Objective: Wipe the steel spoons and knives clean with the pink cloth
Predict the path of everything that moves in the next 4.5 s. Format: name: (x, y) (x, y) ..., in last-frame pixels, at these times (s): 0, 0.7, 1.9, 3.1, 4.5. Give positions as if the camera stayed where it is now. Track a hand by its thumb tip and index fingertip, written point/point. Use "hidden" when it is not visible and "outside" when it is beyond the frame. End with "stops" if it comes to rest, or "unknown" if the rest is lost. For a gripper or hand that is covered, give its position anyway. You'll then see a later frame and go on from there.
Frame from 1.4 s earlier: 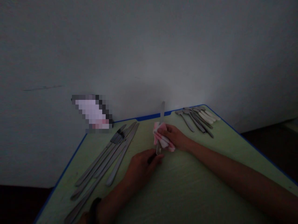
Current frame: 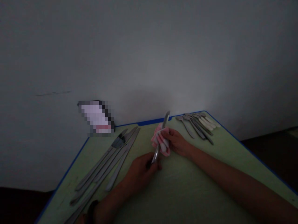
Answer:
steel table knife: (160, 139) (154, 135) (153, 142) (156, 141) (155, 143)
pink and white cloth: (160, 139) (155, 141) (156, 144) (163, 131) (160, 137)
left hand: (157, 163)/(158, 168) (154, 153)/(155, 153) (150, 164)/(157, 161) (149, 148)/(156, 156) (156, 160)/(152, 167)
right hand: (162, 132)/(162, 134) (154, 135)/(155, 138) (152, 140)/(153, 141) (167, 121)/(162, 124) (162, 125)/(158, 132)

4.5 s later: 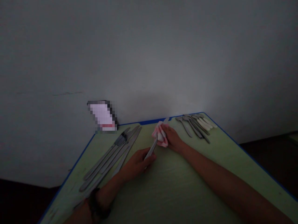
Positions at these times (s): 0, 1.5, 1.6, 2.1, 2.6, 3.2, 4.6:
left hand: (156, 155)/(152, 161) (157, 151)/(154, 162) (157, 152)/(154, 162) (155, 149)/(156, 160) (156, 150)/(161, 154) (155, 152)/(161, 153) (157, 155)/(158, 154)

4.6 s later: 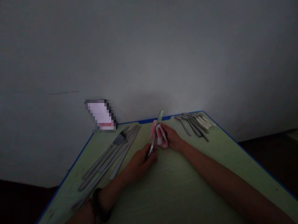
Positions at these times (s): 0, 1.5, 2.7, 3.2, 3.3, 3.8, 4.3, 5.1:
steel table knife: (155, 135) (156, 142) (155, 136) (156, 134) (156, 134) (157, 136) (157, 138) (158, 139)
pink and white cloth: (159, 134) hidden (161, 134) (162, 131) (162, 131) (161, 131) (161, 133) (164, 129)
left hand: (155, 154)/(157, 153) (156, 151)/(155, 160) (154, 152)/(157, 146) (152, 149)/(154, 140) (152, 150)/(152, 139) (157, 157)/(159, 154) (158, 159)/(159, 159) (157, 161)/(159, 159)

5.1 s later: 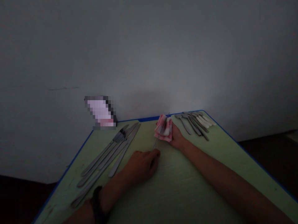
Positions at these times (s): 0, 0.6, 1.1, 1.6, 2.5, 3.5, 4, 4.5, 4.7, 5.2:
steel table knife: (158, 138) (155, 133) (155, 133) (154, 134) (154, 134) (155, 136) (154, 137) (148, 132) (148, 132) (155, 138)
pink and white cloth: (163, 128) (160, 133) (157, 138) (157, 139) (157, 139) (158, 134) (157, 136) (153, 137) (152, 137) (155, 136)
left hand: (157, 160)/(159, 158) (153, 157)/(158, 154) (154, 156)/(158, 155) (154, 157)/(157, 156) (154, 158)/(157, 156) (154, 158)/(157, 158) (154, 159)/(156, 158) (152, 154)/(155, 153) (153, 155)/(153, 158) (154, 161)/(158, 162)

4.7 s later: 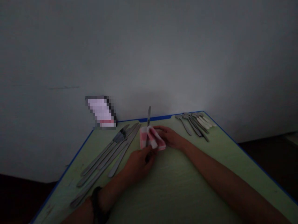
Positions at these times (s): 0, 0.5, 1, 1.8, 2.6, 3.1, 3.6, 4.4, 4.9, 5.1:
steel table knife: (148, 133) (155, 139) (159, 144) (159, 146) (165, 145) (159, 137) (164, 139) (154, 132) (156, 134) (155, 132)
pink and white cloth: (152, 138) (156, 136) (163, 133) (161, 133) (165, 131) (160, 136) (165, 130) (156, 141) (159, 127) (154, 134)
left hand: (153, 156)/(153, 159) (154, 162)/(158, 163) (157, 169)/(159, 170) (158, 170)/(163, 167) (162, 180)/(170, 172) (154, 162)/(160, 160) (162, 166)/(162, 165) (151, 150)/(151, 149) (152, 149)/(153, 150) (152, 150)/(152, 153)
right hand: (156, 134)/(150, 130) (158, 127)/(156, 130) (165, 119)/(159, 126) (162, 121)/(159, 128) (168, 118)/(163, 124) (160, 123)/(157, 130) (171, 117)/(166, 123) (151, 138)/(154, 137) (165, 120)/(160, 123) (158, 131)/(156, 129)

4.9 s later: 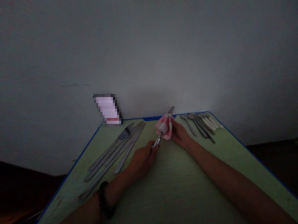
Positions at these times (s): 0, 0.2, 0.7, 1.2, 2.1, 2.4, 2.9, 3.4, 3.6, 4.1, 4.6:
steel table knife: (162, 133) (160, 131) (169, 140) (163, 133) (163, 139) stops
pink and white cloth: (164, 126) (159, 133) (171, 128) (163, 135) (167, 133) stops
left hand: (157, 148)/(158, 149) (157, 148)/(156, 151) (164, 159)/(161, 165) (160, 148)/(161, 156) (162, 153)/(164, 157) (165, 156)/(159, 166) (159, 154)/(156, 156) (160, 156)/(156, 158) stops
right hand: (170, 119)/(165, 122) (164, 130)/(162, 127) (175, 117)/(171, 120) (165, 125)/(160, 131) (168, 121)/(165, 127) (172, 118)/(168, 125) (169, 125)/(168, 127) stops

